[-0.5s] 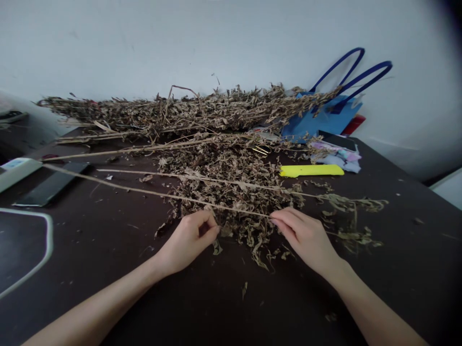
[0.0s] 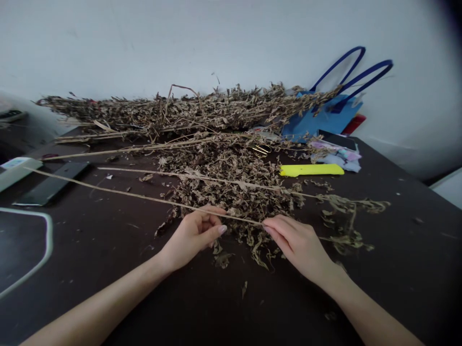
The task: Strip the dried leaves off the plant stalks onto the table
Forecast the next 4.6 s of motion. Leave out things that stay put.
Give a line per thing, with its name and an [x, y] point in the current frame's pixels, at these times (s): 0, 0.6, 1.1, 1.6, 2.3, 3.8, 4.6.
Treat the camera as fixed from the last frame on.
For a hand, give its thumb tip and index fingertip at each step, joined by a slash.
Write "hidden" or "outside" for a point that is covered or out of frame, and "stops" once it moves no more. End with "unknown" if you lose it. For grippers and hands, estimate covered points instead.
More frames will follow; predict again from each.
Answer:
long thin dried plant stalk: [186, 207] [172, 224] [172, 226] [170, 223] [162, 231] [161, 199] [156, 203]
left hand: [227, 227]/[226, 223] [233, 232]/[238, 223] [234, 235]/[230, 249] [232, 230]/[232, 233] [237, 242]/[238, 243] [216, 213]/[217, 211] [233, 233]/[235, 242]
right hand: [270, 228]/[263, 227] [261, 241]/[253, 239] [260, 241]/[253, 238] [257, 244]/[249, 229] [259, 244]/[253, 247] [274, 226]/[272, 230] [257, 250]/[254, 255]

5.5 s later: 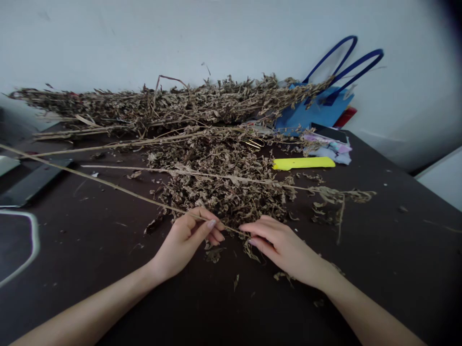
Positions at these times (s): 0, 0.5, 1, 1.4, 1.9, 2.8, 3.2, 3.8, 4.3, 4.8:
long thin dried plant stalk: [141, 197] [141, 208] [140, 204] [140, 203] [137, 197] [139, 192] [138, 195] [140, 194] [142, 196] [143, 197]
left hand: [218, 221]/[222, 230] [221, 227]/[226, 240] [219, 221]/[223, 237] [220, 223]/[224, 237] [212, 214]/[216, 225] [212, 214]/[213, 220] [212, 213]/[213, 222] [214, 216]/[215, 222] [217, 223]/[220, 234] [218, 224]/[221, 238]
right hand: [253, 239]/[240, 232] [254, 236]/[246, 234] [255, 234]/[248, 237] [256, 235]/[247, 239] [277, 215]/[267, 216] [268, 234]/[258, 241] [269, 224]/[255, 223] [261, 237]/[254, 238] [263, 243]/[259, 252] [260, 245]/[252, 252]

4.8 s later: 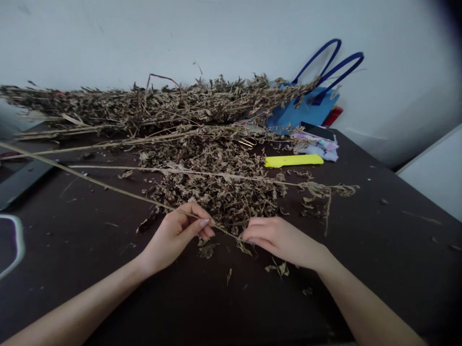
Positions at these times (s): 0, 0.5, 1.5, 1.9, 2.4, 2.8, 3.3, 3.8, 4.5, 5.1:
long thin dried plant stalk: [133, 195] [129, 195] [118, 188] [119, 188] [121, 185] [121, 184] [113, 183] [109, 182] [115, 180] [120, 183]
left hand: [209, 219]/[213, 233] [205, 216]/[210, 233] [196, 202]/[196, 205] [195, 200]/[194, 201] [193, 198]/[192, 198] [193, 197]/[191, 198] [185, 193]/[185, 193] [188, 195]/[188, 196] [195, 201]/[195, 205] [199, 205]/[200, 210]
right hand: [251, 239]/[244, 246] [254, 224]/[247, 228] [259, 221]/[249, 223] [285, 227]/[270, 220] [340, 266]/[333, 233] [281, 250]/[273, 224] [274, 194]/[269, 197] [251, 215]/[245, 217] [249, 218]/[239, 221] [244, 222]/[235, 224]

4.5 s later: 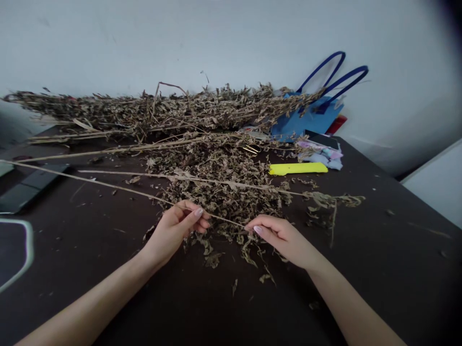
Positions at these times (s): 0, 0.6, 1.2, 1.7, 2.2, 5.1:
long thin dried plant stalk: [128, 189] [133, 192] [138, 202] [137, 194] [134, 191] hidden
left hand: [204, 211]/[203, 214] [208, 214]/[208, 219] [215, 223]/[216, 233] [216, 224]/[217, 233] [213, 221]/[212, 228] [233, 270]/[233, 278]
right hand: [257, 229]/[246, 231] [251, 233]/[242, 234] [253, 234]/[242, 236] [252, 233]/[247, 245] [255, 230]/[243, 224] [370, 214]/[359, 202]

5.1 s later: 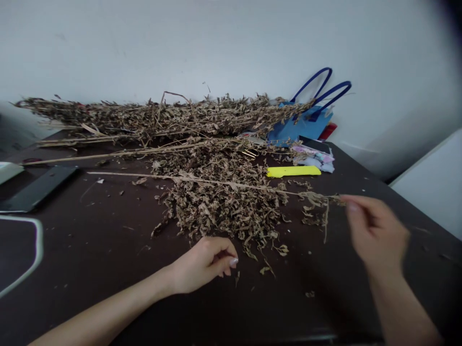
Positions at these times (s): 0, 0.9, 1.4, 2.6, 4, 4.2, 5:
dried plant stalk with leafy tip: [224, 184] [232, 183] [235, 196] [250, 200] [254, 196] [253, 196] [239, 208]
left hand: [236, 259]/[236, 267] [217, 216]/[217, 225] [191, 192]/[192, 188] [185, 189]/[184, 188] [188, 192]/[192, 198] [191, 194]/[193, 188] [204, 200]/[206, 211]
right hand: [353, 207]/[344, 197] [271, 191]/[265, 188] [282, 202]/[276, 197] [262, 206]/[257, 203] [269, 203]/[264, 201] [269, 203]/[264, 201] [260, 214]/[254, 210]

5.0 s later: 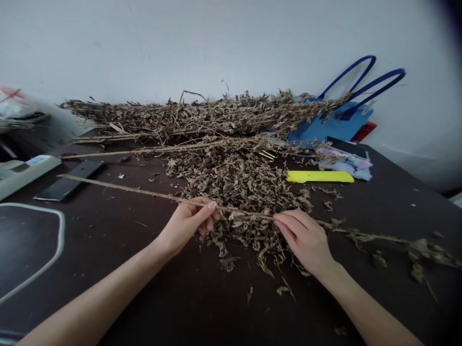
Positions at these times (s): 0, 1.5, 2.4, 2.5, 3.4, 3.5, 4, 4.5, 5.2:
dried plant stalk with leafy tip: [256, 215] [264, 211] [258, 216] [258, 216] [230, 201] [230, 200] [227, 199] [240, 202] [246, 201]
left hand: [217, 203]/[219, 215] [217, 207]/[212, 218] [215, 201]/[217, 205] [216, 202]/[219, 211] [204, 192]/[206, 199] [202, 190]/[204, 197] [199, 187]/[202, 192] [210, 196]/[211, 197] [210, 196]/[208, 200]
right hand: [280, 224]/[273, 219] [284, 221]/[275, 215] [278, 226]/[273, 221] [278, 227]/[271, 222] [311, 210]/[305, 198] [309, 210]/[307, 194] [295, 215]/[295, 217] [290, 216]/[291, 218] [289, 216]/[284, 217]

